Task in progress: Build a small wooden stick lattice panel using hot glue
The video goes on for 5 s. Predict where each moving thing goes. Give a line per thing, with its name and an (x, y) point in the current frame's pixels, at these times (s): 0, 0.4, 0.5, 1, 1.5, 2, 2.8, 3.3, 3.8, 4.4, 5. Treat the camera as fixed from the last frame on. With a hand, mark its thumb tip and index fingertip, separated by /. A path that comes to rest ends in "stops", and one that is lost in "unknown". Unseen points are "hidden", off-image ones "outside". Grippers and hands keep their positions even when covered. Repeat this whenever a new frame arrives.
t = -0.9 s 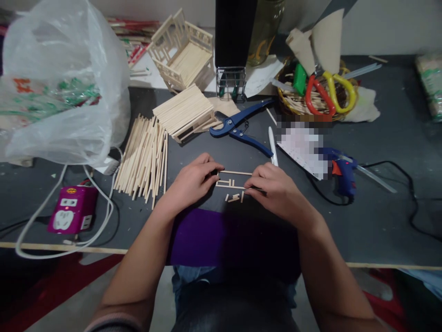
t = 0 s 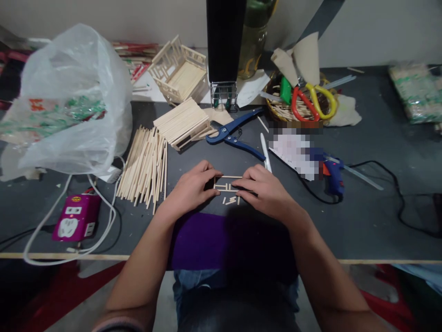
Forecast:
short wooden stick: (238, 200) (238, 200) (238, 200) (238, 200) (238, 200) (238, 200) (238, 200) (238, 200) (238, 200) (248, 203) (250, 189)
left hand: (219, 189)/(223, 176) (218, 188)/(223, 176) (218, 187)/(223, 177) (219, 188)/(224, 176) (218, 191)/(223, 176) (217, 189)/(223, 177) (218, 190)/(223, 177) (206, 165)/(211, 160) unknown
right hand: (238, 190)/(232, 186) (239, 185)/(231, 179) (243, 181)/(235, 175) (243, 180)/(237, 180) (249, 179)/(235, 180) (238, 185)/(223, 184) (241, 183)/(226, 183) (280, 168)/(268, 160) (240, 211)/(234, 203) (255, 208)/(251, 211) (258, 189)/(255, 193)

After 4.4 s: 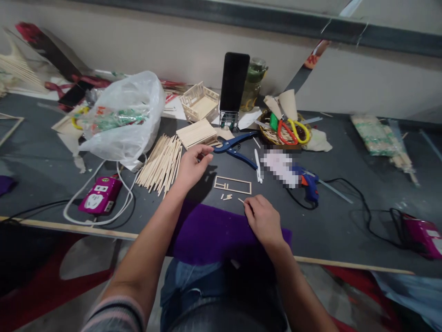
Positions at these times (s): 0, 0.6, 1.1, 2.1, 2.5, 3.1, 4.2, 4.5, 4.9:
short wooden stick: (242, 200) (244, 187) (243, 185) (247, 181) (256, 176) hidden (229, 196) (236, 193) (241, 194)
left hand: (211, 155)/(213, 151) (227, 172)/(228, 173) (215, 160)/(217, 162) (219, 177)/(222, 174) (221, 178)/(222, 175) (238, 194)/(241, 197) (216, 190)/(218, 190) stops
right hand: (247, 203)/(244, 207) (250, 187)/(248, 191) (248, 185)/(245, 188) (251, 182)/(248, 185) (261, 180)/(256, 183) (242, 196)/(238, 201) (234, 200)/(233, 206) (242, 199)/(239, 204) (246, 200)/(243, 204)

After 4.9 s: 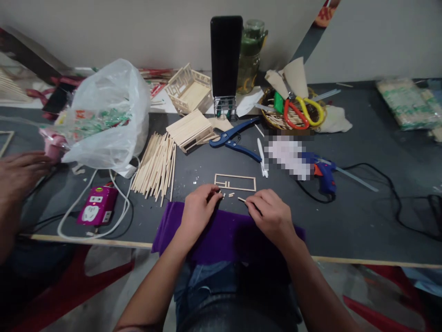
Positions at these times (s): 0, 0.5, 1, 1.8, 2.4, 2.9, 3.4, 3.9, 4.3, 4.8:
left hand: (218, 194)/(219, 191) (220, 200)/(222, 200) (232, 193)/(231, 197) (221, 199)/(222, 201) (218, 197)/(221, 199) (223, 200)/(228, 200) (244, 236)/(245, 243) (248, 225)/(241, 234) (244, 209)/(242, 210) (237, 201)/(234, 207)
right hand: (249, 200)/(246, 203) (254, 201)/(250, 205) (251, 203)/(249, 208) (234, 194)/(233, 198) (236, 200)/(235, 205) (236, 201)/(237, 206) (245, 241)/(242, 245) (243, 227)/(240, 226) (240, 204)/(241, 206) (236, 203)/(233, 201)

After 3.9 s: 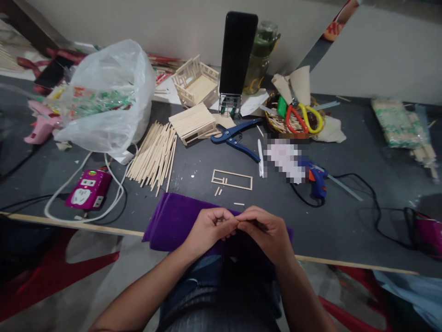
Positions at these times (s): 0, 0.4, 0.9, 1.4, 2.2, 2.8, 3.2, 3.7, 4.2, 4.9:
tiny wooden stick piece: (220, 192) (220, 192) (220, 192) (220, 192) (220, 192) (219, 193) (220, 199) (229, 201) (249, 185) (240, 181)
tiny wooden stick piece: hidden hidden (232, 203) (228, 198) (222, 193) (221, 194) (221, 200) (230, 202) (250, 186) (241, 181)
tiny wooden stick piece: hidden hidden (229, 205) (219, 196) (207, 185) (207, 185) (206, 185) (206, 185) hidden hidden
left hand: (243, 220)/(235, 229) (241, 204)/(238, 206) (235, 196)/(230, 202) (240, 213)/(236, 221) (206, 187)/(204, 192) (208, 186)/(211, 189) (224, 197)/(224, 204) (231, 199)/(231, 209) (217, 189)/(222, 188) (220, 178)/(226, 178)
right hand: (238, 221)/(235, 221) (237, 199)/(237, 202) (233, 199)/(230, 196) (234, 211)/(235, 214) (227, 194)/(225, 190) (221, 194)/(217, 192) (223, 201)/(217, 197) (232, 204)/(225, 199) (250, 188)/(248, 183) (240, 182)/(239, 179)

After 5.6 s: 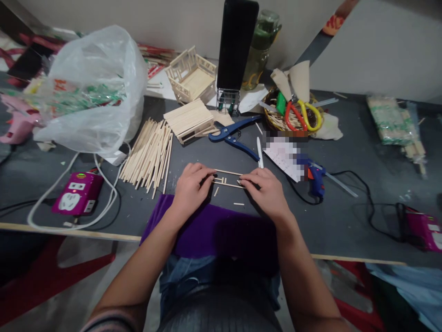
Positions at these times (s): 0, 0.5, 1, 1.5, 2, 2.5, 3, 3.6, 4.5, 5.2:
rectangular wooden stick frame: (229, 179) (231, 178) (231, 178) (237, 180) (240, 180) (239, 179) (242, 178) (233, 178) stops
short wooden stick: (216, 191) (217, 190) hidden hidden hidden hidden hidden (231, 151) (232, 158) (220, 145)
left hand: (212, 175)/(217, 173) (217, 192)/(213, 194) (219, 192)/(215, 197) (236, 182)/(233, 186) (240, 179)/(240, 181) (241, 181)/(238, 184) (247, 179)/(247, 181) (234, 156)/(231, 152) (234, 155)/(229, 156) (221, 145)/(217, 144)
right hand: (243, 180)/(239, 180) (254, 183)/(246, 184) (240, 180)/(234, 183) (255, 178)/(245, 178) (259, 181)/(256, 185) (253, 181)/(251, 186) (254, 179)/(249, 181) (248, 180)/(243, 179) (293, 173)/(287, 173) (313, 180)/(312, 179)

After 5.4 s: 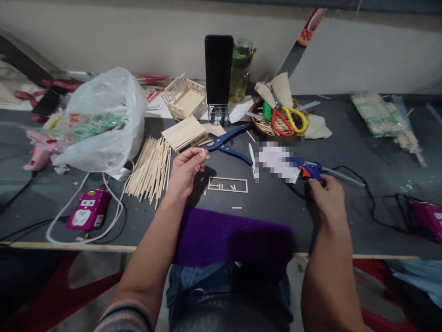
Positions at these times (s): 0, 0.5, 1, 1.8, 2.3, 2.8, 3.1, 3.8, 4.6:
blue hot glue gun: (310, 171) (309, 166) (309, 164) (322, 165) (324, 163) (306, 170) (273, 178) (269, 177) (269, 178)
short wooden stick: (207, 154) (209, 155) (216, 157) (219, 160) (222, 162) (224, 164) stops
left hand: (209, 153)/(206, 153) (211, 154)/(209, 155) (219, 160)/(217, 159) (223, 163)/(220, 163) (226, 164)/(222, 164) (226, 165)/(225, 166) (226, 167)/(226, 169) stops
right hand: (309, 179)/(311, 176) (305, 178)/(310, 168) (304, 175)/(314, 168) (306, 176)/(316, 168) (311, 174)/(314, 168) (289, 183)/(287, 182) (261, 188)/(258, 189) stops

